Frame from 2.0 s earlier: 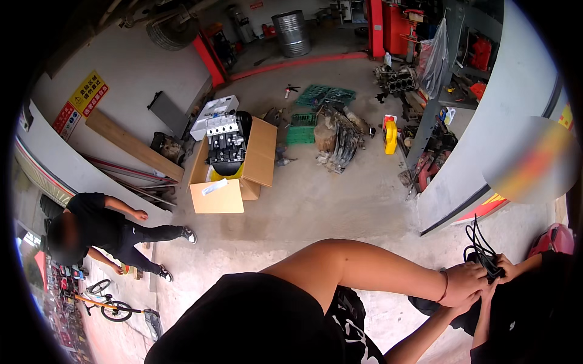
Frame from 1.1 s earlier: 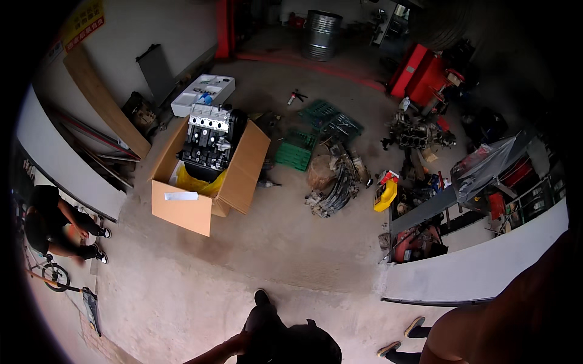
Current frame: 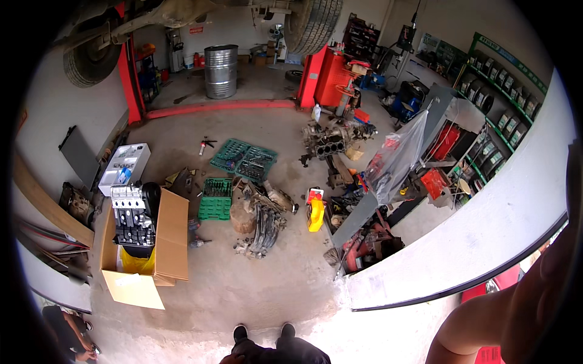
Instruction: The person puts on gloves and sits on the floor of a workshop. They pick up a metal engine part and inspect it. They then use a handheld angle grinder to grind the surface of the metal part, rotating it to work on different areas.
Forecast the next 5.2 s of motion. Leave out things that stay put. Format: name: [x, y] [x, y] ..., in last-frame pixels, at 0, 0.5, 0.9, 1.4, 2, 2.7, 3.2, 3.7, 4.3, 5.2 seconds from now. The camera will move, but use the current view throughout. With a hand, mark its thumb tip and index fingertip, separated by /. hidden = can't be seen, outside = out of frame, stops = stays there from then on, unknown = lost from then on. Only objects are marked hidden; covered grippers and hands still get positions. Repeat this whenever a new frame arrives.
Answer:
left hand: [240, 357]/[240, 359] [259, 351]/[258, 354] [324, 336]/[317, 334] [402, 334]/[396, 332] [442, 298]/[437, 300] [471, 237]/[469, 239] [483, 214]/[480, 216] [476, 241]/[473, 243] [460, 208]/[459, 210] [421, 150]/[419, 153]
right hand: [506, 291]/[530, 253] outside/[396, 360] outside outside [435, 355]/[431, 355] [543, 218]/[543, 217] [529, 184]/[529, 182] [508, 162]/[507, 160] [433, 150]/[431, 151] [383, 124]/[381, 123]

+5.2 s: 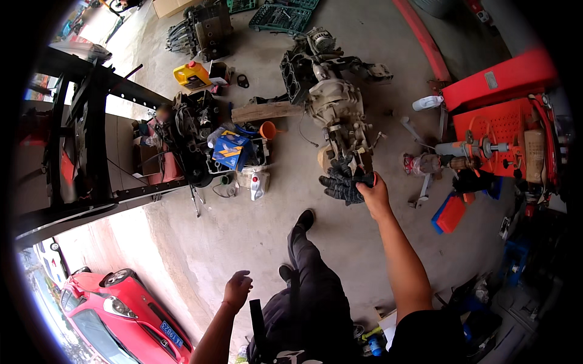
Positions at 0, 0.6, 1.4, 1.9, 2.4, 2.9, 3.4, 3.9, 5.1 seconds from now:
left hand: [249, 280]/[249, 273] [286, 363]/[288, 363] [295, 258]/[291, 250] [275, 300]/[267, 293] [262, 352]/[245, 345] [215, 324]/[204, 312] [175, 307]/[157, 293] [129, 305]/[115, 289] [389, 334]/[403, 318]
right hand: [358, 185]/[361, 179] [317, 206]/[326, 208] [317, 238]/[310, 230] [280, 291]/[281, 278] [245, 329]/[244, 321] [220, 361]/[227, 348] [200, 320]/[202, 307] [172, 345]/[172, 339] [399, 324]/[408, 317]

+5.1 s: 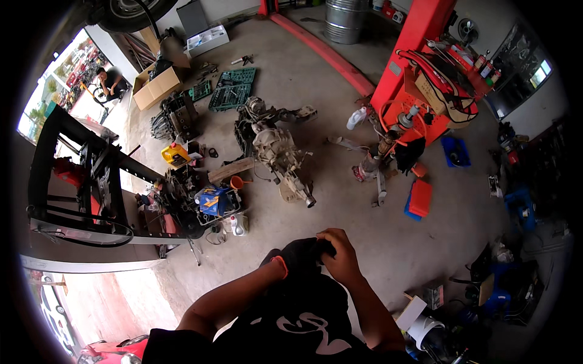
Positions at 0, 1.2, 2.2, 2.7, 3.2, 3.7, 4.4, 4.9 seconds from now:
aluminium engine coolant outlet housing: hidden hidden [203, 74] [203, 74] [203, 74] [203, 74] [203, 75] [198, 59]
left hand: [323, 263]/[331, 247] [380, 87]/[377, 81] [324, 37]/[323, 38] [300, 13]/[298, 13] [257, 10]/[255, 11] [229, 19]/[228, 20] [206, 77]/[208, 81] [202, 63]/[202, 66]
right hand: [325, 249]/[322, 235] [364, 65]/[354, 65] [320, 38]/[314, 40] [295, 19]/[294, 21] [249, 17]/[247, 19] [222, 27]/[221, 30] [199, 59]/[200, 61] [199, 59]/[199, 62]

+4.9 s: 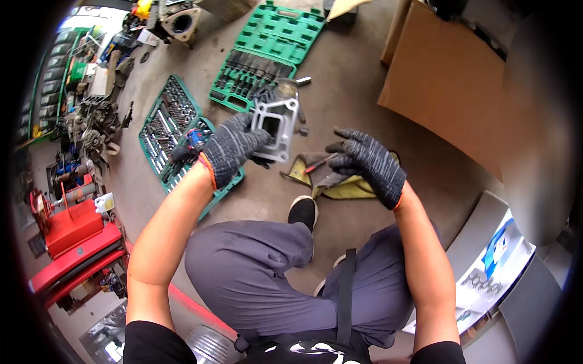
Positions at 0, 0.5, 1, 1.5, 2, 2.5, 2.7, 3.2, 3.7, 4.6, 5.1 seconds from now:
aluminium engine coolant outlet housing: [275, 125] [210, 234] [233, 251] [251, 279] [194, 334] [238, 307] [200, 263] [203, 284] [193, 276] [226, 290] [213, 304]
small flat scraper blade: hidden hidden [384, 167] [369, 178] [371, 195] [374, 216] [375, 227] [291, 238] [283, 242] [295, 235] [386, 239]
left hand: [269, 136]/[277, 128] [229, 208]/[242, 180] [210, 204]/[242, 190] [254, 191]/[294, 181] [203, 184]/[282, 187] [202, 172]/[284, 140] [171, 158]/[256, 105] [195, 159]/[247, 150] [185, 164]/[228, 152] [209, 167]/[273, 157] [197, 164]/[280, 170]
right hand: [350, 153]/[340, 142] [251, 238]/[233, 221] [385, 172]/[393, 166] [368, 195]/[354, 192] [314, 197]/[289, 182] [318, 231]/[307, 211] [366, 248]/[353, 246] [306, 285]/[303, 246] [310, 279]/[284, 265] [318, 267]/[303, 261] [383, 266]/[390, 246]

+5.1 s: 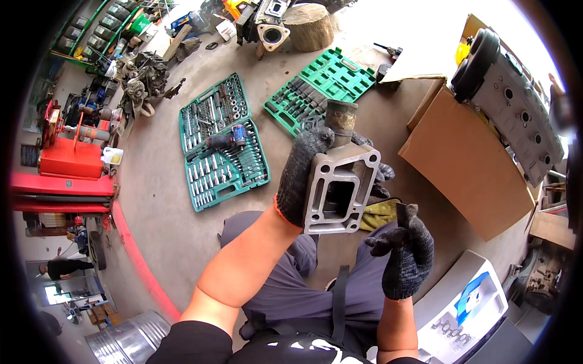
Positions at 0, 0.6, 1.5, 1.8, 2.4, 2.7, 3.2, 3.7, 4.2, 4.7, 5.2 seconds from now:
aluminium engine coolant outlet housing: [340, 180] [329, 181] [345, 177] [350, 177] [345, 179] [349, 181] [343, 186] [336, 197] [313, 192] [325, 170] [323, 170]
small flat scraper blade: [403, 215] [347, 226] [328, 226] [333, 224] [338, 210] [342, 214] [373, 206] [376, 216] [378, 225] [380, 232] [367, 219]
left hand: [319, 126]/[369, 144] [308, 136]/[357, 142] [332, 154]/[343, 138] [344, 166]/[347, 148] [341, 169]/[346, 149] [347, 169]/[354, 149] [344, 168]/[350, 149] [309, 143]/[365, 158] [279, 138]/[353, 158] [296, 122]/[350, 129] [288, 123]/[346, 123]
right hand: [397, 237]/[405, 219] [359, 260]/[353, 230] [349, 250]/[342, 225] [358, 243]/[344, 222] [366, 240]/[357, 215] [367, 240]/[355, 216] [398, 235]/[392, 210] [391, 219]/[377, 191] [367, 220]/[370, 192] [384, 243]/[378, 235] [367, 245]/[377, 219]

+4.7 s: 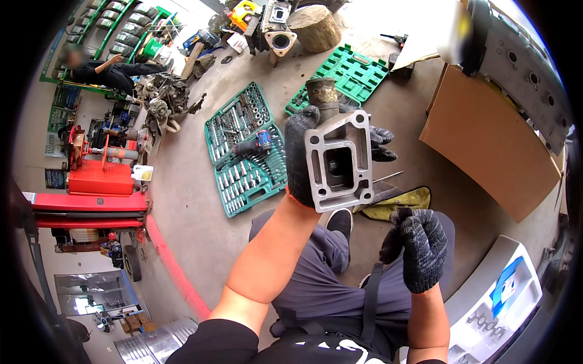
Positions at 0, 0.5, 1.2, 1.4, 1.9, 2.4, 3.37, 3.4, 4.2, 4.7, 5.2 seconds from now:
aluminium engine coolant outlet housing: [337, 153] [336, 154] [354, 158] [358, 160] [359, 164] [364, 171] [327, 172] [327, 172] [320, 174] [318, 174] [338, 167]
small flat scraper blade: [402, 214] [387, 201] [366, 189] [361, 190] hidden hidden [338, 237] [338, 237] [337, 234] [409, 189] [388, 237]
left hand: [304, 112]/[355, 110] [298, 114]/[352, 105] [339, 122]/[372, 133] [352, 125]/[379, 134] [389, 170]/[393, 162] [360, 154]/[391, 150] [274, 149]/[339, 141] [274, 149]/[339, 141] [273, 147]/[331, 133] [298, 141]/[351, 123] [298, 131]/[347, 113]
right hand: [407, 225]/[401, 218] [390, 228]/[397, 200] [393, 208]/[386, 188] [379, 208]/[375, 185] [370, 208]/[363, 193] [391, 199]/[384, 182] [361, 257]/[351, 232] [360, 257]/[348, 234] [350, 257]/[344, 229] [407, 215]/[407, 192] [401, 251]/[399, 229]

